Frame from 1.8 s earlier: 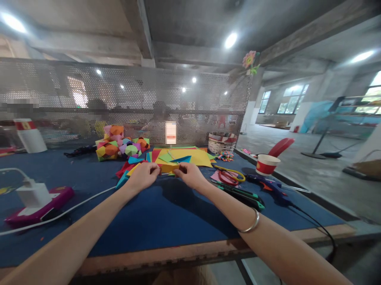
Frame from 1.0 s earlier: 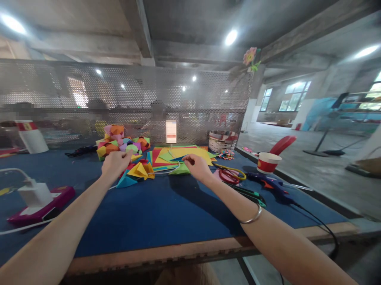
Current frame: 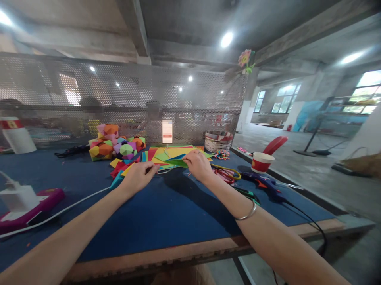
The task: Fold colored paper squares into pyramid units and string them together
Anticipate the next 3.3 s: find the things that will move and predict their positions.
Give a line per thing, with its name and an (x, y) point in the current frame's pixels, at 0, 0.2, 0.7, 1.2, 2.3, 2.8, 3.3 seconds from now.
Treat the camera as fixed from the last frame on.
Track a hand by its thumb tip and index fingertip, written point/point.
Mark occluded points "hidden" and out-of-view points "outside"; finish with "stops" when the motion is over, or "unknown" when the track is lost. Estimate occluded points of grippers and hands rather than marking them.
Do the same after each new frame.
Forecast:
blue folded paper: (178, 157) (178, 157) (178, 157) (174, 143) (176, 164) (181, 163) (176, 200)
light green paper triangle: (178, 162) (177, 159) (186, 167) (190, 169) stops
left hand: (160, 171)/(157, 169) (161, 171)/(157, 169) (161, 171)/(158, 169) (159, 165)/(157, 162) (165, 161)/(173, 170) (149, 177)/(151, 203) (165, 203)/(177, 206)
right hand: (179, 162)/(180, 157) (180, 160)/(181, 154) (181, 165)/(182, 160) (174, 152)/(175, 146) (182, 173)/(172, 170) (182, 176)/(175, 176) (179, 205)/(179, 210)

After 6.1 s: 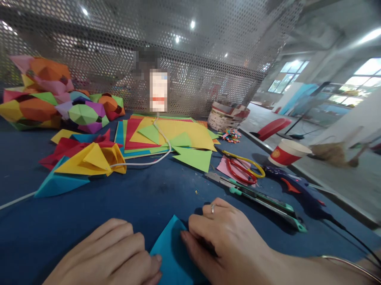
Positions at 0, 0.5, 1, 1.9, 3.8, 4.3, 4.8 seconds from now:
blue folded paper: (173, 252) (174, 243) (176, 241) (164, 239) (185, 260) stops
right hand: (188, 228)/(201, 253) (187, 229)/(203, 253) (180, 234)/(196, 249) (187, 270)/(165, 258) outside/(164, 248) (218, 273)/(188, 219) (216, 255)/(196, 225)

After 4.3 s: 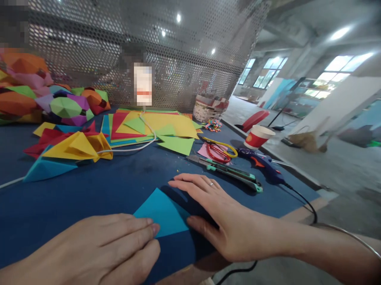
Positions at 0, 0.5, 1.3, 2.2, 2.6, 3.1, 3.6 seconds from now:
blue folded paper: (162, 215) (164, 214) (149, 224) (148, 187) (142, 189) (139, 190) (138, 212)
right hand: (190, 222)/(168, 188) (189, 210)/(175, 192) (147, 230)/(149, 198) (150, 147)/(149, 157) (135, 174)/(163, 185) (146, 170)/(165, 184) (144, 191)/(153, 196)

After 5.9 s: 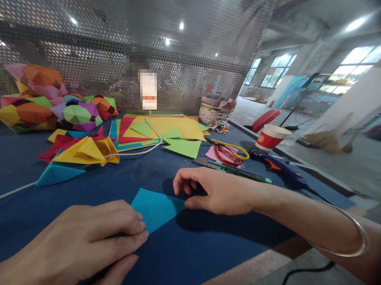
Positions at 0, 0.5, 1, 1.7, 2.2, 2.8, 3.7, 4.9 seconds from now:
blue folded paper: (155, 210) (156, 209) (149, 207) (151, 209) (143, 217) (140, 223) (138, 223) (137, 231)
right hand: (187, 207)/(178, 198) (196, 201)/(181, 200) (168, 226)/(168, 235) (174, 220)/(169, 235) (172, 221)/(167, 233) (172, 221)/(169, 235) (165, 219)/(164, 205) (176, 211)/(182, 235)

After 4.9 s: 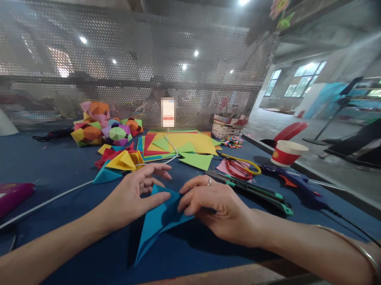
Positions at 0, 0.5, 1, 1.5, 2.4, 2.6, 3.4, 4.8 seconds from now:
blue folded paper: (161, 217) (164, 218) (168, 212) (171, 216) (174, 211) (174, 209) (173, 207) (172, 213)
left hand: (171, 195)/(171, 172) (167, 197)/(168, 183) (156, 264)/(168, 223) (160, 222)/(163, 229) (166, 212)/(163, 213) (166, 203)/(158, 217) (163, 198)/(149, 215) (162, 203)/(148, 221)
right hand: (187, 207)/(192, 223) (184, 218)/(181, 225) (184, 231)/(191, 234) (178, 218)/(189, 229) (178, 209)/(184, 202) (177, 206)/(178, 190) (177, 200)/(186, 206) (176, 203)/(189, 209)

